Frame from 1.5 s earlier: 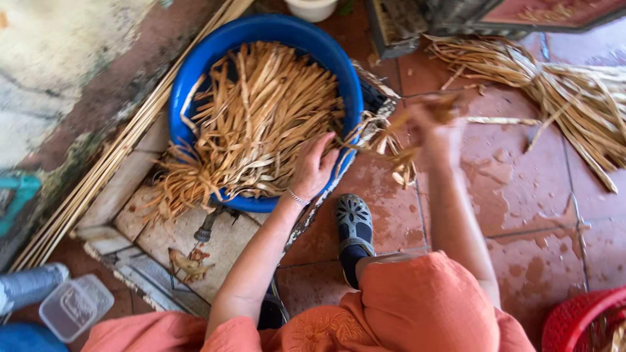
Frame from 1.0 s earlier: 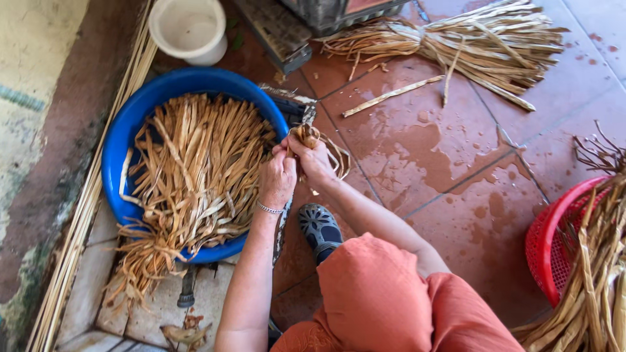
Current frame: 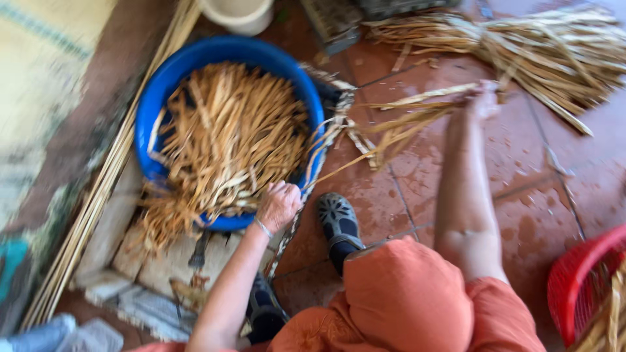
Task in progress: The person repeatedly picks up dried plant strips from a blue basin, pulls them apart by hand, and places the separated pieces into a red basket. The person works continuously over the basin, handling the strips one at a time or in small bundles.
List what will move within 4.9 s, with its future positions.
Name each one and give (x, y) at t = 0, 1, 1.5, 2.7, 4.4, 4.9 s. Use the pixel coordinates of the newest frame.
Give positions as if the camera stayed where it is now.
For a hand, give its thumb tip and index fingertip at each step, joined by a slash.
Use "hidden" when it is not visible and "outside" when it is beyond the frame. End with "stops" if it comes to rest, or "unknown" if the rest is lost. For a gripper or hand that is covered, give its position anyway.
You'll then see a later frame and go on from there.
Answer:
gathered bunch of dried plant strips: (411, 119) (342, 122) (324, 134) (352, 102) (413, 104) (401, 84)
left hand: (299, 194)/(295, 195) (243, 130)/(244, 125) (294, 177)/(293, 176) (339, 109)/(335, 102) (294, 189)/(289, 192) (246, 156)/(248, 144)
right hand: (492, 70)/(486, 76) (324, 95)/(322, 102) (313, 111)/(310, 115) (336, 84)/(326, 80) unknown

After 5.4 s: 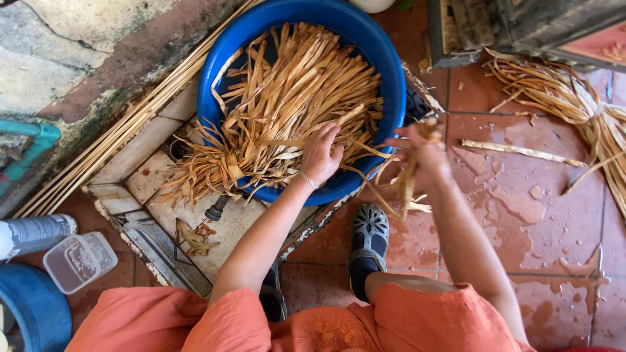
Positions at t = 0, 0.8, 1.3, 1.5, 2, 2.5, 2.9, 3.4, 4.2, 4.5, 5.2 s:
gathered bunch of dried plant strips: (416, 158) (405, 180) (417, 169) (488, 167) (441, 159) (427, 156) (457, 166) (506, 152) (444, 151) (431, 154) (384, 163)
left hand: (340, 146)/(338, 126) (348, 165)/(351, 160) (328, 179)/(329, 160) (282, 171)/(275, 150) (422, 151)/(420, 142) (410, 171)/(402, 177) (382, 196)/(375, 197) (321, 179)/(318, 182) (267, 111)/(252, 99) (262, 114)/(251, 112) (331, 153)/(328, 149)
right hand: (415, 126)/(405, 131) (406, 146)/(399, 150) (441, 138)/(445, 138) (557, 130)/(558, 130) (432, 137)/(431, 130) (456, 130)/(449, 137) (521, 125)/(514, 128) (599, 116)/(589, 117) (451, 110)/(443, 116) (431, 124)/(425, 129) (380, 129)/(373, 128)

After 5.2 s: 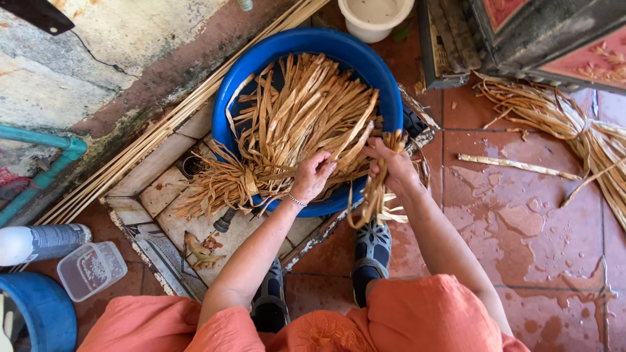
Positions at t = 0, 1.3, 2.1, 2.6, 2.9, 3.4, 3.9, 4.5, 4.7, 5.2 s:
gathered bunch of dried plant strips: (383, 171) (438, 156) (462, 142) (490, 136) (484, 133) (434, 147) (408, 154) (463, 146) (454, 148) (450, 159)
left hand: (334, 163)/(332, 160) (413, 145)/(413, 139) (397, 166)/(394, 175) (331, 179)/(325, 187) (315, 160)/(314, 162) (336, 144)/(333, 127) (371, 161)/(376, 150) (451, 140)/(445, 140) (442, 155)/(435, 158) (404, 182)/(398, 188)
right hand: (379, 140)/(373, 140) (429, 131)/(427, 126) (487, 91)/(481, 95) (567, 75)/(559, 82) (559, 83)/(543, 92) (440, 112)/(447, 113) (408, 124)/(401, 122) (470, 122)/(463, 123) (475, 124)/(473, 125) (496, 121)/(498, 123)

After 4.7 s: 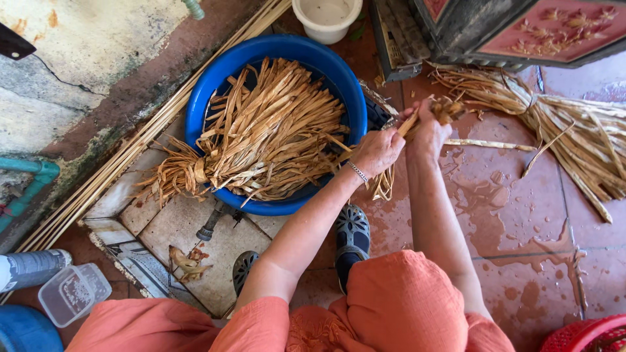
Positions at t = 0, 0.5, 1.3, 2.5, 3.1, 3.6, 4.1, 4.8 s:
gathered bunch of dried plant strips: (411, 125) (411, 137) (422, 133) (385, 151) (346, 155) (422, 126) (390, 132) (374, 113)
left hand: (401, 133)/(396, 137) (370, 163)/(366, 169) (328, 188)/(323, 190) (295, 140)/(292, 143) (308, 180)/(306, 176) (252, 185)/(243, 159) (352, 138)/(352, 121) (356, 137)/(352, 145)
right hand: (426, 100)/(425, 102) (448, 98)/(449, 100) (480, 92)/(484, 90) (379, 123)/(383, 126) (341, 122)/(337, 120) (457, 86)/(461, 85) (389, 98)/(390, 94) (390, 68)/(385, 76)

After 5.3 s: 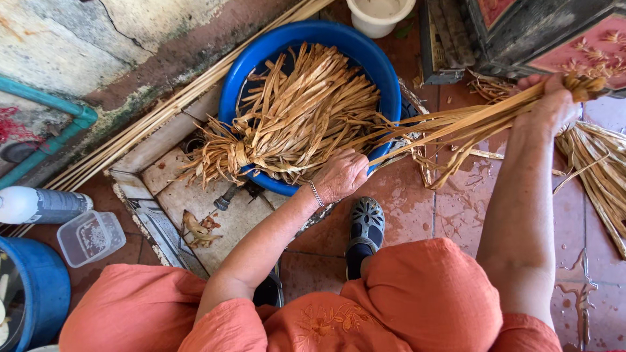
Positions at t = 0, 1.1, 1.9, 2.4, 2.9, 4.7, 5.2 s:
gathered bunch of dried plant strips: (474, 119) (443, 142) (385, 147) (482, 121) (450, 124) hidden (328, 35)
left hand: (364, 168)/(358, 169) (344, 115)/(339, 119) (347, 171)/(351, 159) (280, 163)/(273, 143) (421, 123)/(419, 105) (300, 149)/(299, 156) (340, 117)/(295, 17)
right hand: (564, 70)/(552, 73) (453, 102)/(463, 101) (385, 114)/(380, 115) (514, 85)/(525, 82) (461, 88)/(460, 83) unknown

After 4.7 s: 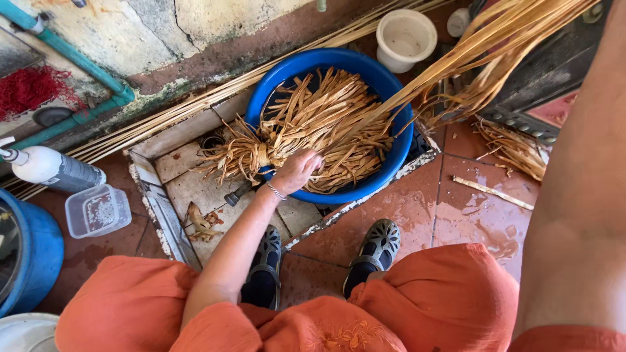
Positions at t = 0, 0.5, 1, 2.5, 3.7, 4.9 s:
gathered bunch of dried plant strips: hidden (381, 55) (394, 106) (369, 123) hidden outside
left hand: (322, 158)/(319, 164) (378, 125)/(353, 40) (320, 142)/(316, 142) (308, 130)/(307, 120) (278, 175)/(287, 160) (310, 168)/(317, 159)

